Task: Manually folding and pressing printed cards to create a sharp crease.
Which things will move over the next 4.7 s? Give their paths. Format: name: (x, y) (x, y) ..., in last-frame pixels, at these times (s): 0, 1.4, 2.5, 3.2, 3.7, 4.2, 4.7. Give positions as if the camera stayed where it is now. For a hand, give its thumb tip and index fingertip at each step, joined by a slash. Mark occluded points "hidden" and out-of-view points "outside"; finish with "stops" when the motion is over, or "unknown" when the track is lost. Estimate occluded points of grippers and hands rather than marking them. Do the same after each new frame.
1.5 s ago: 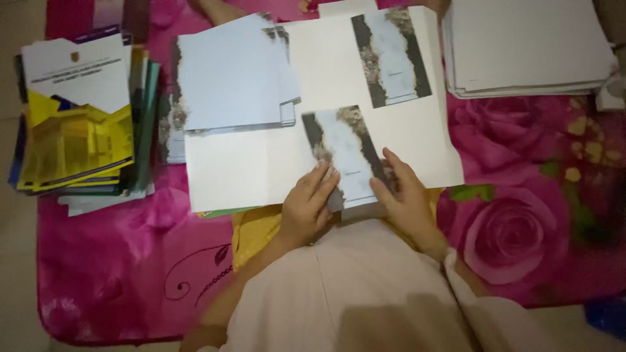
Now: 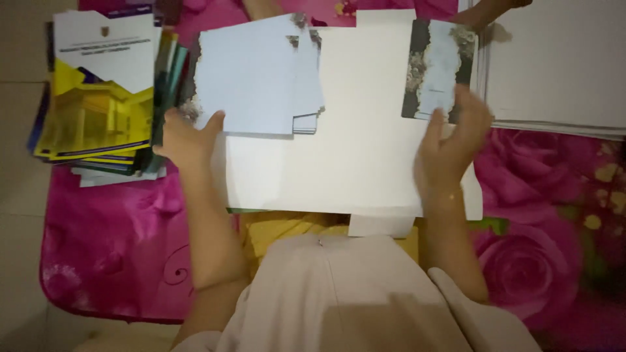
pale blue floral card with dark edges: (242, 77) (355, 158) stops
left hand: (227, 114)/(176, 111) (353, 164)/(352, 134) stops
right hand: (438, 109)/(453, 89) (366, 133)/(367, 109) (359, 142)/(363, 117) (364, 131)/(368, 107) (363, 139)/(366, 113) (361, 168)/(361, 141) (365, 187)/(365, 160)

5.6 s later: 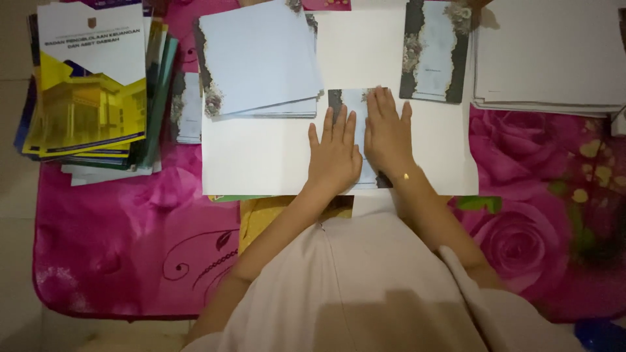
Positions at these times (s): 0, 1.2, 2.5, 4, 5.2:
left hand: (354, 146)/(353, 114) (355, 148)/(354, 115) (362, 163)/(353, 129) (368, 136)/(354, 102) (367, 137)/(360, 103)
right hand: (370, 119)/(370, 95) (371, 119)/(371, 95) (373, 160)/(373, 135) stops

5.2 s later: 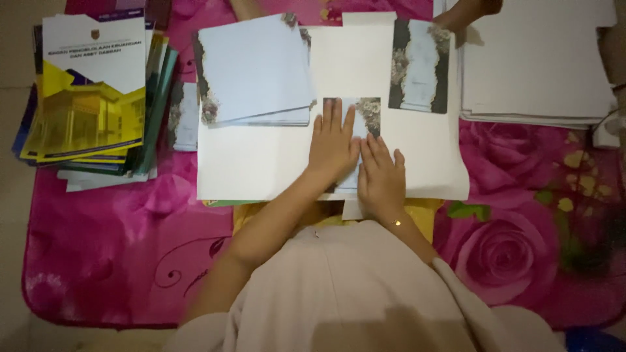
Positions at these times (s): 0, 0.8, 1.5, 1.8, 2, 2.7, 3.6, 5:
pale blue floral card with dark edges: (352, 145) (351, 145) (351, 144) (349, 145) (349, 146) (382, 122) (427, 60) (420, 62)
pale blue floral card with dark edges: (253, 69) (253, 69) (253, 69) (253, 69) (253, 69) (253, 69) (253, 69) (350, 142)
left hand: (357, 140)/(351, 108) (354, 150)/(346, 117) (349, 171)/(342, 137) (352, 149)/(343, 116) (353, 150)/(345, 116) (359, 176)/(373, 158) (379, 93)/(380, 61) (349, 155)/(320, 118)
right hand: (362, 163)/(361, 141) (362, 164)/(360, 140) (362, 162)/(360, 139) (360, 164)/(358, 140) (360, 164)/(358, 141) (389, 162)/(413, 132) (439, 86)/(454, 65) (365, 142)/(365, 123)

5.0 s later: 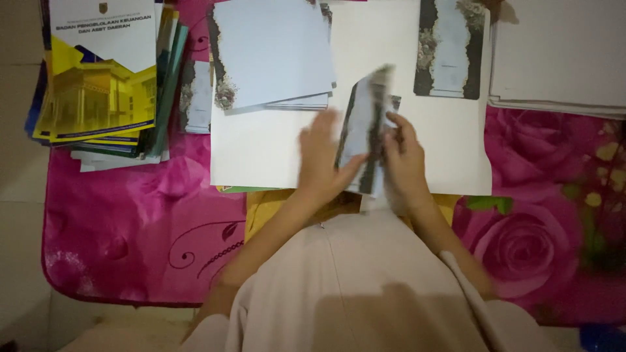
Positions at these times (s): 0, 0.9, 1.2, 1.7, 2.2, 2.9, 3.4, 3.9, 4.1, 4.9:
left hand: (366, 152)/(336, 111) (365, 139)/(363, 109) stops
right hand: (384, 138)/(384, 117) (380, 155)/(378, 130) (376, 115)/(380, 92) (375, 135)/(378, 111) (377, 162)/(377, 138) (379, 119)/(381, 94) (377, 153)/(378, 130) (380, 174)/(379, 148) (375, 124)/(378, 102) (374, 128)/(374, 104)

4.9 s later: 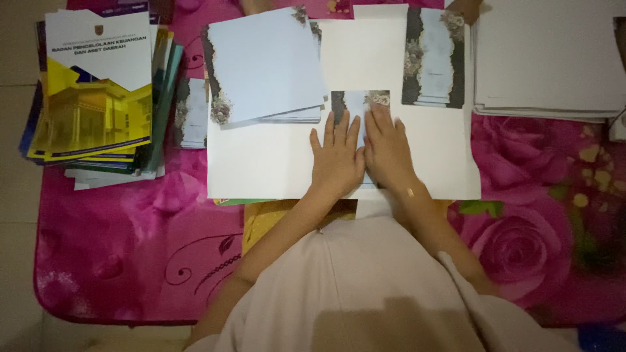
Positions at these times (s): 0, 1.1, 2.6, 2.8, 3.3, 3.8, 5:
left hand: (361, 148)/(357, 119) (359, 148)/(350, 118) (367, 163)/(352, 131) (370, 121)/(354, 90) (368, 140)/(358, 107) (367, 167)/(354, 134) (365, 169)/(350, 136)
right hand: (366, 135)/(365, 112) (369, 117)/(369, 95) (375, 156)/(375, 132) stops

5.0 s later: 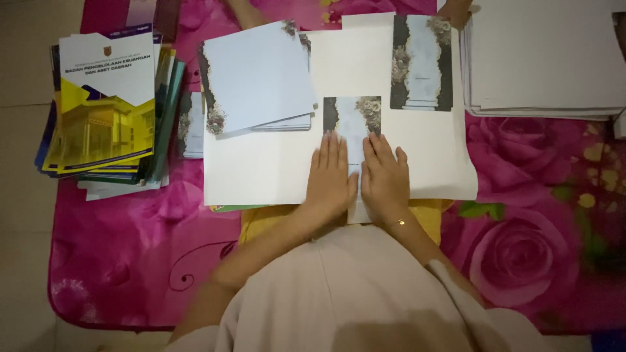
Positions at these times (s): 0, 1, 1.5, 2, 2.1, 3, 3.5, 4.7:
pale blue floral card with dark edges: (352, 145) (354, 143) (354, 143) (352, 145) (353, 144) (353, 144) (355, 143) (381, 130)
left hand: (356, 173)/(342, 141) (356, 170)/(346, 138) (360, 141)/(348, 110) (357, 131)/(343, 101) (359, 139)/(344, 108) (358, 160)/(348, 127) (357, 174)/(347, 142) (366, 170)/(392, 150)
right hand: (364, 162)/(363, 140) (365, 162)/(365, 139) (365, 162)/(365, 140) (365, 162)/(363, 140) (365, 162)/(364, 140) (366, 161)/(365, 139) (367, 161)/(365, 139) (395, 152)/(413, 122)

